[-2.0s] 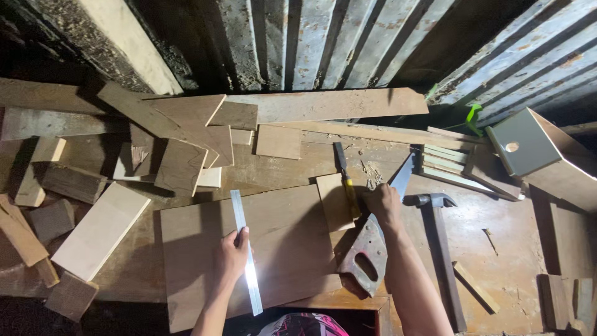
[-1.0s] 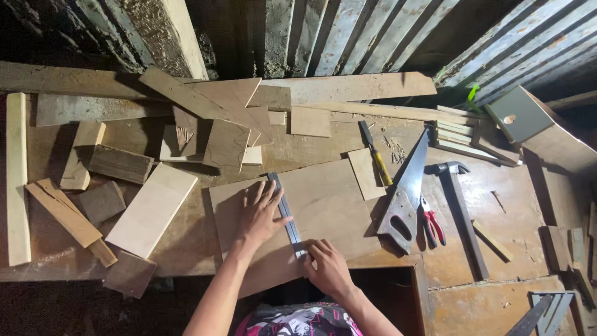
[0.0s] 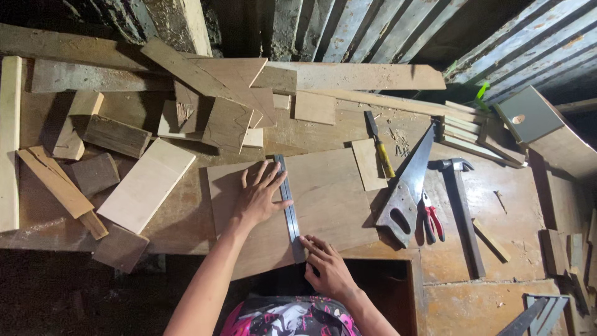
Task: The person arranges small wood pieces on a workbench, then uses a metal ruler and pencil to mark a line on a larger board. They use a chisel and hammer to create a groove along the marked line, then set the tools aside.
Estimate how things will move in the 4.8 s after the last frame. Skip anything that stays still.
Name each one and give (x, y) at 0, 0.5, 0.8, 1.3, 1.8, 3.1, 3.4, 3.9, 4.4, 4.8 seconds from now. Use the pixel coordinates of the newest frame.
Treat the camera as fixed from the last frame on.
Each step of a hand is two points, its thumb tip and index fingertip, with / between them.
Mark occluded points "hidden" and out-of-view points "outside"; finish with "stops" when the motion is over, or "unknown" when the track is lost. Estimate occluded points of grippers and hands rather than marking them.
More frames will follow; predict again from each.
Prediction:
small thin pencil: hidden hidden hidden hidden hidden hidden hidden hidden (311, 192) (295, 158)
left hand: (293, 205)/(285, 173) (293, 208)/(285, 175) (293, 206)/(285, 175) (295, 201)/(289, 170) (295, 200)/(288, 170) (290, 232)/(286, 168) (291, 231)/(286, 166) (291, 231)/(288, 166) (287, 221)/(288, 167) (291, 227)/(288, 167)
right hand: (308, 268)/(305, 260) (309, 272)/(309, 268) (307, 272)/(308, 267) (302, 268)/(300, 255) (303, 265)/(300, 256) (310, 255)/(313, 255) (310, 254)/(312, 254) (310, 255)/(313, 255) (313, 192)/(310, 185) (296, 161)/(299, 156)

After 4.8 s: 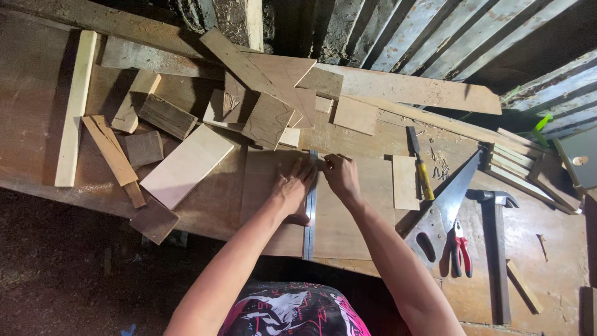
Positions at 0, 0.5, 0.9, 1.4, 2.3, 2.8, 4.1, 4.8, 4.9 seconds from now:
small thin pencil: (321, 160) (318, 155) (318, 156) (317, 158) (317, 174) (316, 195) hidden hidden hidden
right hand: (322, 163)/(325, 158) (319, 157)/(321, 155) (317, 158)/(320, 158) (320, 162)/(321, 162) (317, 181)/(320, 182) (318, 202)/(318, 200) (316, 260)/(318, 255) (317, 283)/(317, 273) (318, 281)/(318, 271)

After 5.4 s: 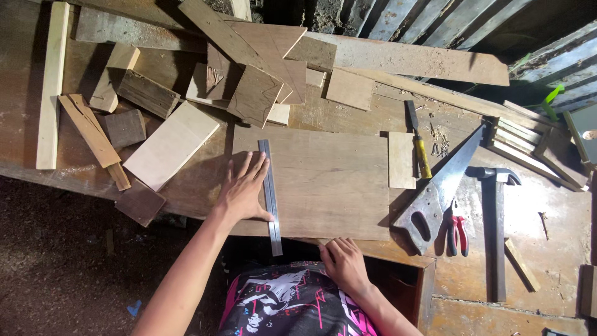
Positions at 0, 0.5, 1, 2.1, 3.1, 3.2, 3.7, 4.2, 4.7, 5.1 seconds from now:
metal ruler: (271, 197) (289, 208) (303, 189) (305, 186) stops
left hand: (273, 227)/(266, 158) (289, 238)/(287, 168) (302, 219)/(305, 152) (302, 215)/(308, 149) stops
right hand: (321, 247)/(327, 250) (328, 249)/(333, 248) (331, 244)/(334, 240) stops

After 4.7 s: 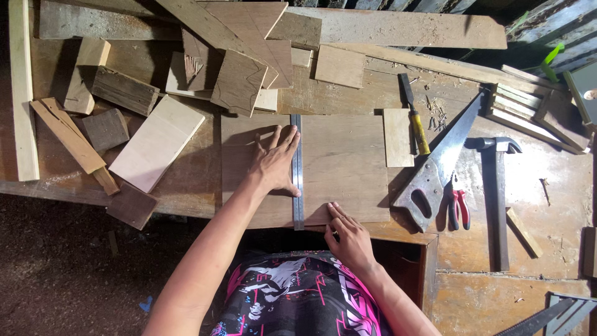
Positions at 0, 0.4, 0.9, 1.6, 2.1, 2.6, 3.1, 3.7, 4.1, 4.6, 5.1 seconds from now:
small thin pencil: (334, 232) (335, 232) (322, 183) (306, 119) (304, 118) (300, 121) (303, 152) (303, 191) (303, 198) (309, 217) hidden
left hand: (297, 202)/(297, 131) (297, 202)/(297, 131) (299, 202)/(297, 131) (301, 199)/(289, 141) (302, 197)/(285, 148) (299, 197)/(296, 129) stops
right hand: (328, 227)/(332, 226) (328, 228)/(333, 227) (327, 169)/(325, 166) (306, 115)/(306, 112) (304, 116)/(303, 112) (303, 125)/(302, 124) (311, 161)/(304, 150) (309, 202)/(301, 190) (313, 213)/(303, 196) (315, 230)/(308, 217) (312, 248)/(305, 236)

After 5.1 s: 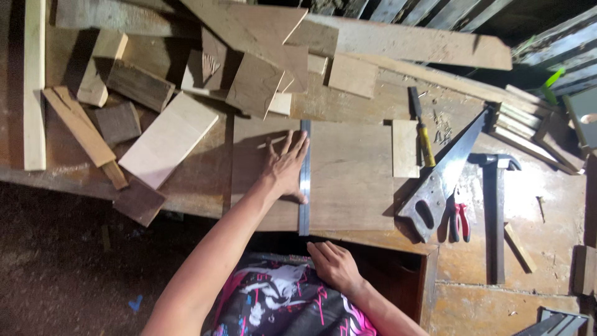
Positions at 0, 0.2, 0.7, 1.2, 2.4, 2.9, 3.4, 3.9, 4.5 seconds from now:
metal ruler: (305, 177) (283, 179) (268, 190) (300, 181) stops
left hand: (301, 208)/(304, 137) (284, 212)/(282, 141) (273, 223)/(262, 150) (297, 211)/(302, 140) (300, 197)/(297, 152) (301, 195)/(294, 155) (302, 206)/(304, 140) stops
right hand: (315, 256)/(309, 243) (318, 250)/(314, 240) (317, 242)/(317, 236) (328, 221)/(328, 216) (319, 126)/(317, 122) (315, 127)/(315, 123) (315, 129)/(313, 129) (318, 119)/(317, 123) (314, 118)/(314, 119)

